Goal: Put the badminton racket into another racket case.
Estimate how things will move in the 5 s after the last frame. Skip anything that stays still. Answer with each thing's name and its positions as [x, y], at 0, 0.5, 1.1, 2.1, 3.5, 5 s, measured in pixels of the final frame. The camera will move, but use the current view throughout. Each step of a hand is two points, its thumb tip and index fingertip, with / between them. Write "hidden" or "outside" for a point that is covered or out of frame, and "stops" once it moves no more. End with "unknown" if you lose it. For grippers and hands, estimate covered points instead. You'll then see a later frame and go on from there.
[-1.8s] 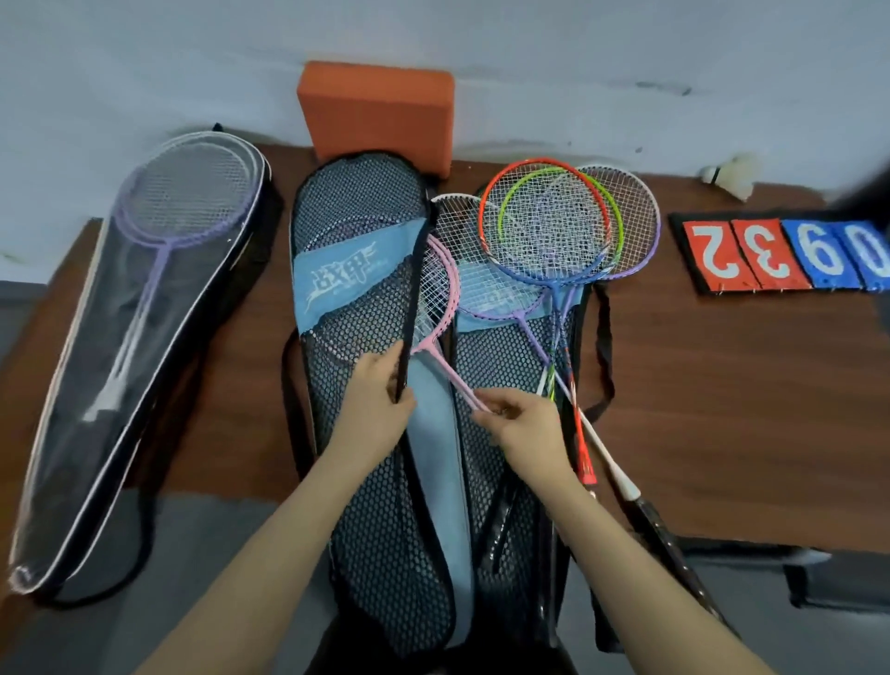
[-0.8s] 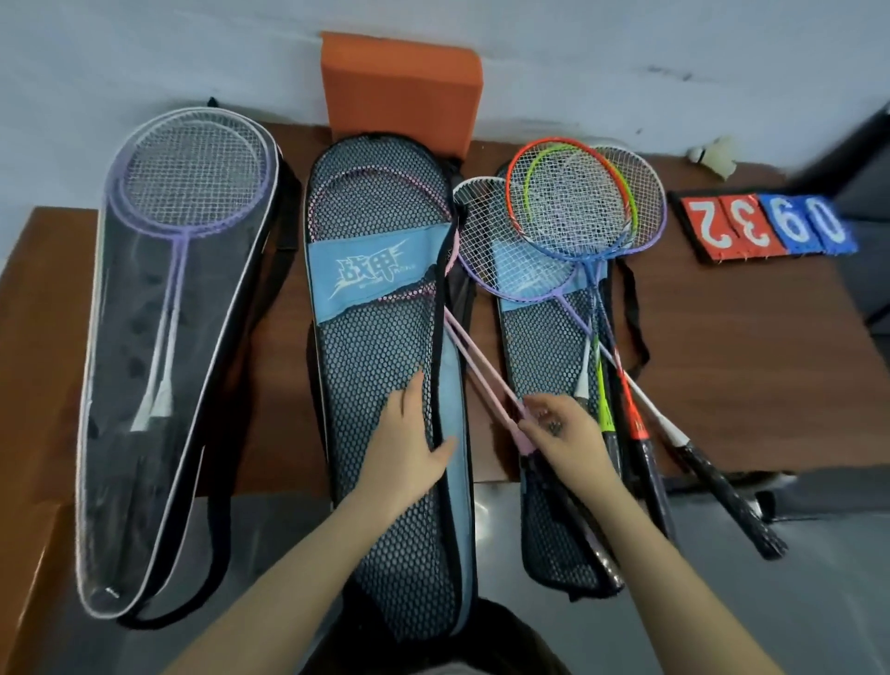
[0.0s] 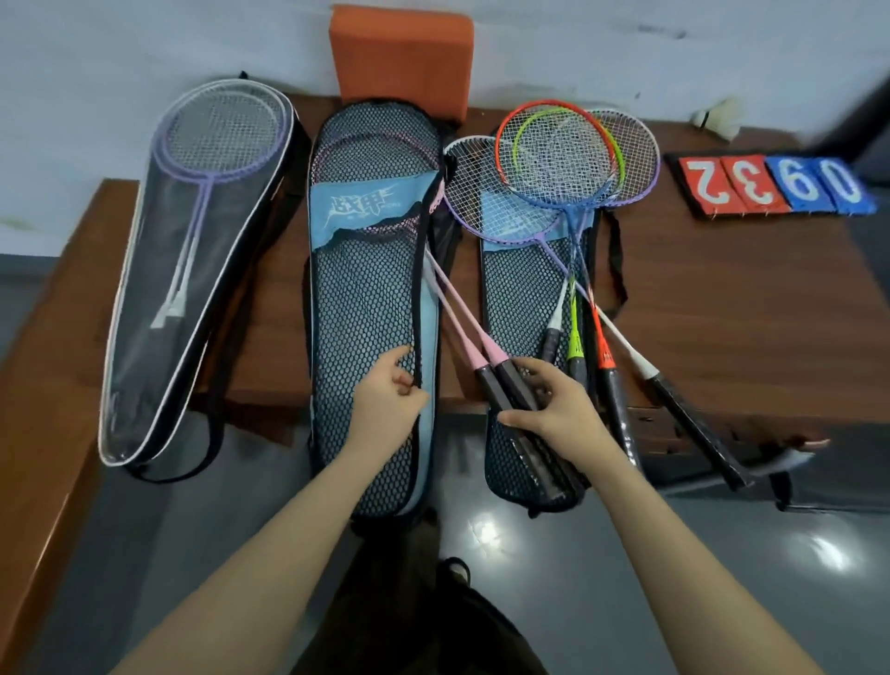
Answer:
pair of pink badminton rackets: [451, 301] [422, 294] [409, 319] [397, 310] [378, 287] [388, 269]
black mesh racket case with blue band: [373, 303] [381, 311] [368, 305] [365, 313] [374, 306] [383, 274]
left hand: [417, 390]/[410, 345] [424, 388]/[421, 348] [397, 388]/[394, 354] [428, 471]/[404, 416] [431, 434]/[438, 391] [325, 241]/[313, 215]
right hand: [497, 417]/[512, 358] [446, 422]/[461, 373] [447, 516]/[461, 430] [434, 523]/[451, 456] [457, 422]/[454, 394] [409, 233]/[410, 207]

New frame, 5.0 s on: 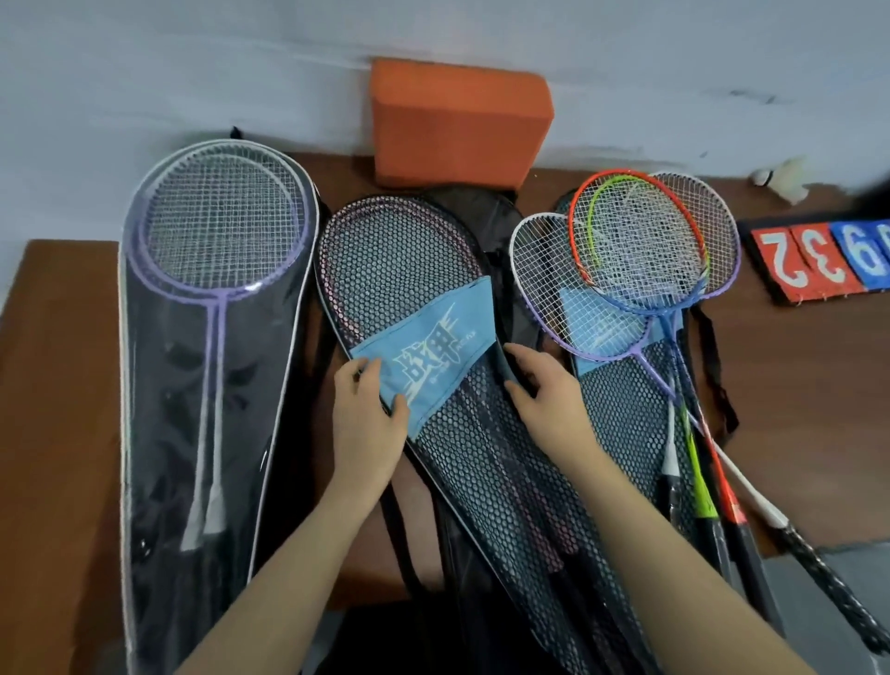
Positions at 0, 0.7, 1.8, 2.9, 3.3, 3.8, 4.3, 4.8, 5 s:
pair of pink badminton rackets: [489, 431] [473, 430] [473, 434] [476, 439] [482, 441] [490, 468] [493, 453] [528, 454] [542, 471]
black mesh racket case with blue band: [484, 438] [469, 434] [471, 428] [479, 436] [485, 438] [492, 461] [490, 448] [531, 458] [542, 471]
left hand: [401, 395]/[379, 357] [456, 308]/[452, 287] [465, 265]/[473, 256] [457, 255]/[459, 247] [464, 258]/[470, 247] [520, 358]/[522, 361] [530, 353]/[536, 349] [553, 378]/[553, 379] [579, 402]/[579, 388]
right hand: [508, 379]/[504, 343] [474, 327]/[479, 313] [487, 284]/[484, 280] [511, 338]/[511, 339] [534, 356]/[531, 362] [543, 386]/[543, 394] [584, 434]/[573, 427] [648, 487]/[642, 483] [683, 516]/[674, 511]

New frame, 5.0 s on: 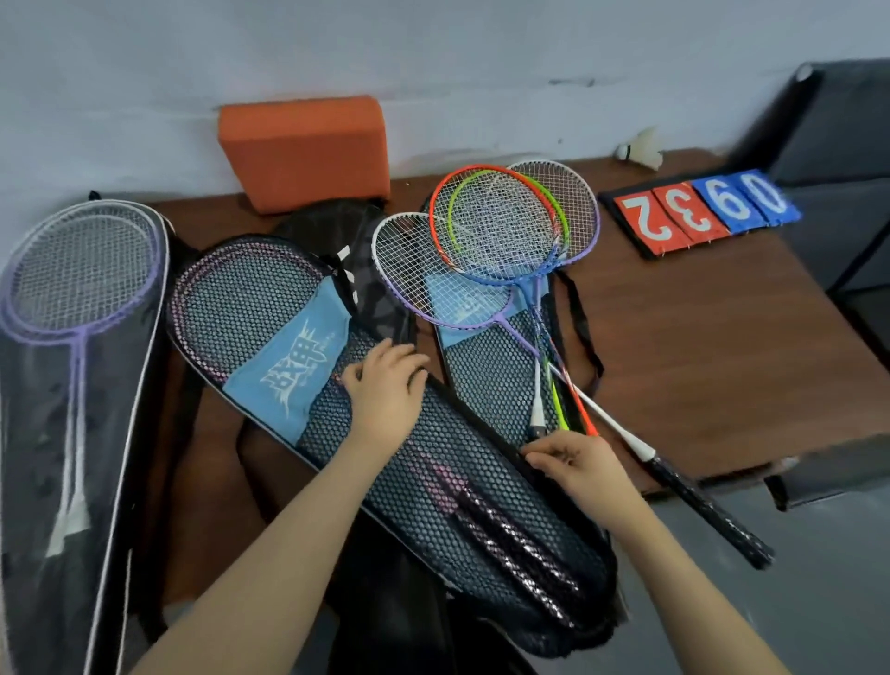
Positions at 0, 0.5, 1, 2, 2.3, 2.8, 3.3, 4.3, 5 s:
pair of pink badminton rackets: [392, 434] [398, 428] [414, 435] [404, 409] [382, 405] [347, 435] [181, 469] [11, 463] [40, 460]
black mesh racket case with blue band: [392, 434] [398, 429] [411, 430] [403, 411] [388, 412] [380, 453] [233, 491] [48, 475] [74, 466]
left hand: [422, 366]/[428, 354] [496, 415]/[497, 414] [592, 478]/[589, 472] [424, 471]/[366, 441] [405, 452]/[338, 419] [321, 472]/[291, 413] [119, 471]/[61, 398] outside outside
right hand: [530, 457]/[521, 453] [585, 484]/[576, 482] [644, 519]/[636, 516] [511, 418]/[502, 384] [466, 417]/[446, 382] [438, 455]/[427, 423] [254, 464]/[249, 429] [61, 481]/[78, 440] [107, 450]/[126, 407]

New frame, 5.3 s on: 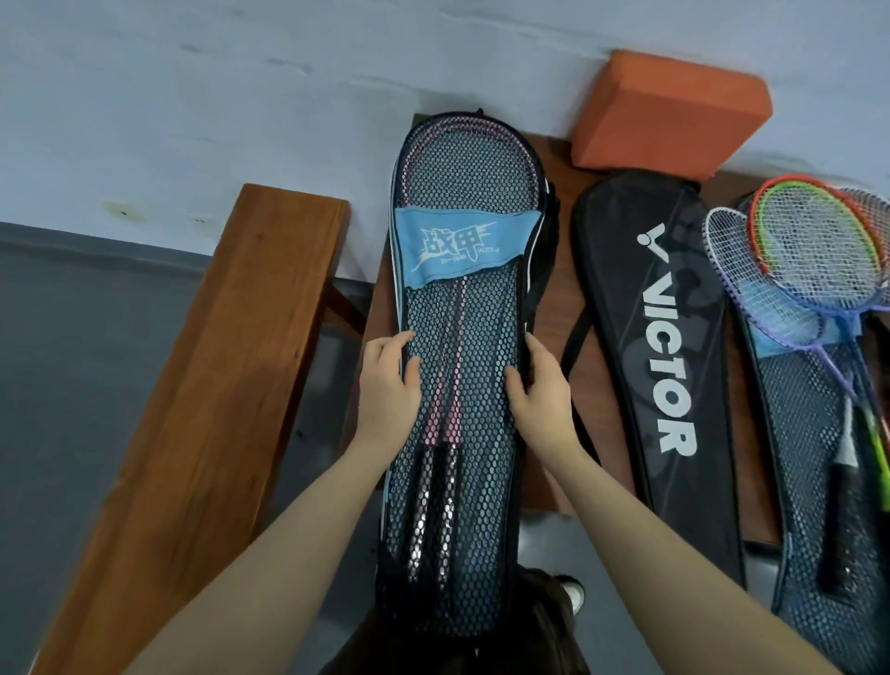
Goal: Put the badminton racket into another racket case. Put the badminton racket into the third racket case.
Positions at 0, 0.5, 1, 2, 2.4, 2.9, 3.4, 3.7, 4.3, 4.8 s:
black Victor racket case: [670, 376] [670, 376] [682, 409] [677, 414] [709, 379] [715, 353] [800, 373] [815, 372] [818, 413] [796, 417]
pair of orange and green badminton rackets: [868, 390] [868, 390] [868, 390] [868, 390] [868, 390] [868, 390] [868, 390] [868, 390] [852, 407] [863, 407]
left hand: [412, 355]/[410, 329] [462, 371]/[453, 355] [687, 431]/[652, 417] [650, 416]/[638, 377] [746, 310]/[689, 284] [736, 326]/[743, 278] [821, 361]/[822, 283] [849, 339]/[866, 276] [850, 371]/[855, 312] [831, 366]/[821, 306]
right hand: [510, 367]/[525, 331] [541, 379]/[556, 343] [744, 429]/[756, 406] [731, 414]/[739, 366] [733, 422]/[731, 367] [775, 398]/[786, 348] outside/[878, 341] [880, 378]/[881, 337] [888, 437]/[881, 423] outside/[888, 428]

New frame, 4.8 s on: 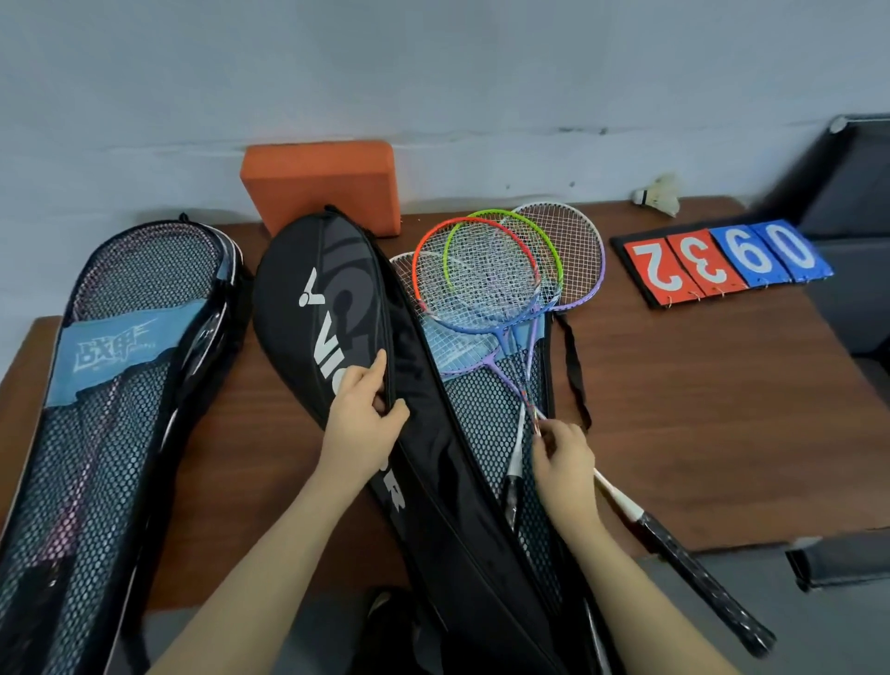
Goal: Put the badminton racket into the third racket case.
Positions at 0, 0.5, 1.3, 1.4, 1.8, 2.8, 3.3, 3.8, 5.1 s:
black Victor racket case: [410, 445] [400, 443] [392, 447] [393, 446] [404, 444] [348, 430] [346, 447] [351, 470] [370, 528]
pair of orange and green badminton rackets: [530, 411] [536, 397] [548, 404] [552, 419] [526, 459] [394, 413] [414, 432] [417, 449] [460, 596]
left hand: [400, 393]/[378, 339] [399, 393]/[376, 340] [383, 382]/[370, 340] [371, 368]/[356, 334] [388, 369]/[374, 335] [339, 394]/[335, 359] [433, 485]/[425, 454] [456, 598]/[423, 535] [432, 571]/[418, 515]
right hand: [541, 436]/[536, 428] [524, 411]/[544, 389] [541, 419]/[541, 364] [551, 428]/[542, 376] [524, 479]/[514, 426] [387, 411]/[377, 385] [483, 542]/[491, 493] [527, 673]/[531, 553] outside/[511, 643]

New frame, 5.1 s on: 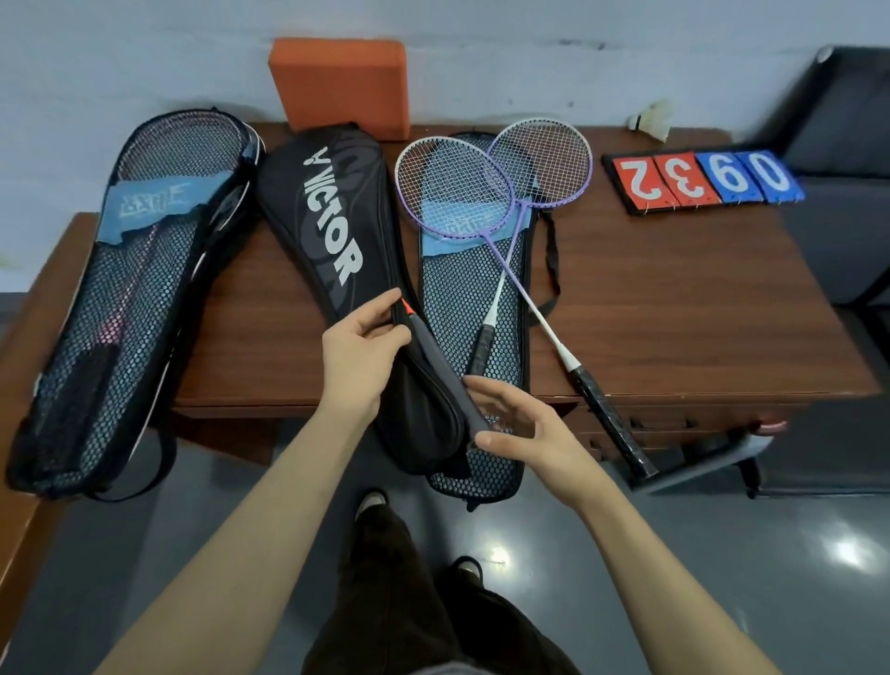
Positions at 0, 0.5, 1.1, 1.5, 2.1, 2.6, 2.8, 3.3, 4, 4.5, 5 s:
black Victor racket case: [362, 292] [355, 298] [376, 298] [399, 288] [392, 281] [365, 260] [340, 282] [342, 278] [321, 221] [308, 214] [294, 178]
left hand: [408, 333]/[400, 291] [392, 341]/[384, 301] [434, 390]/[422, 356] [443, 360]/[437, 326] [341, 263]/[322, 241] [312, 225]/[275, 189] [287, 257]/[254, 230] [305, 218]/[296, 202] [307, 109]/[313, 99] [275, 92]/[278, 91] [251, 59]/[253, 55]
right hand: [472, 441]/[465, 384] [455, 416]/[439, 390] [463, 401]/[464, 390] [497, 373]/[504, 354] [407, 249]/[427, 226] [402, 242]/[404, 221] [374, 253]/[377, 237] [357, 204]/[369, 196] [326, 133]/[321, 115] [322, 113]/[320, 108] [295, 65]/[288, 65]

